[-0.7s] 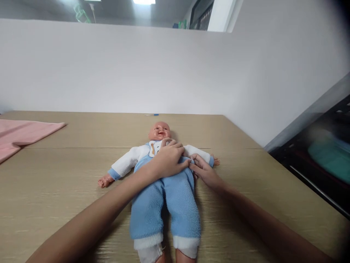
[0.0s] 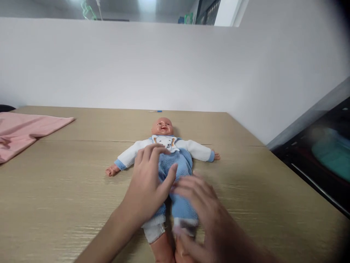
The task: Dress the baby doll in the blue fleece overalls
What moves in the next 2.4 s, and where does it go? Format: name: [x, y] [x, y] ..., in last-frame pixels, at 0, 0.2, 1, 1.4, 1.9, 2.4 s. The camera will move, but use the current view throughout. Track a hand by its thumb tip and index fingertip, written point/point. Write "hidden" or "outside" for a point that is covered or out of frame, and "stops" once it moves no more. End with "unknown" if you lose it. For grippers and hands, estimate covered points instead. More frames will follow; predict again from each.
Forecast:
left hand: [173, 167]/[171, 158] [149, 226]/[140, 198] [132, 259]/[131, 225] outside/[171, 217] [174, 254]/[174, 220] [191, 160]/[189, 146]
right hand: [179, 218]/[170, 189] [173, 237]/[160, 209] outside/[173, 221] outside/[196, 218] outside/[198, 218] [204, 165]/[208, 148]

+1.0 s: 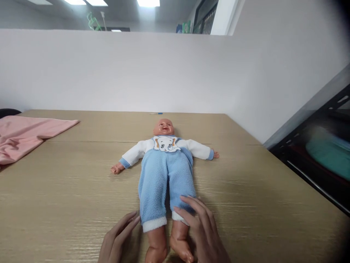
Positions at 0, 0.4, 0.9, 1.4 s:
left hand: [138, 251]/[136, 217] [178, 256]/[174, 207] [178, 240]/[178, 209] [191, 157]/[189, 144]
right hand: outside/[177, 211] [180, 256]/[197, 209] [192, 261]/[199, 209] [205, 162]/[208, 146]

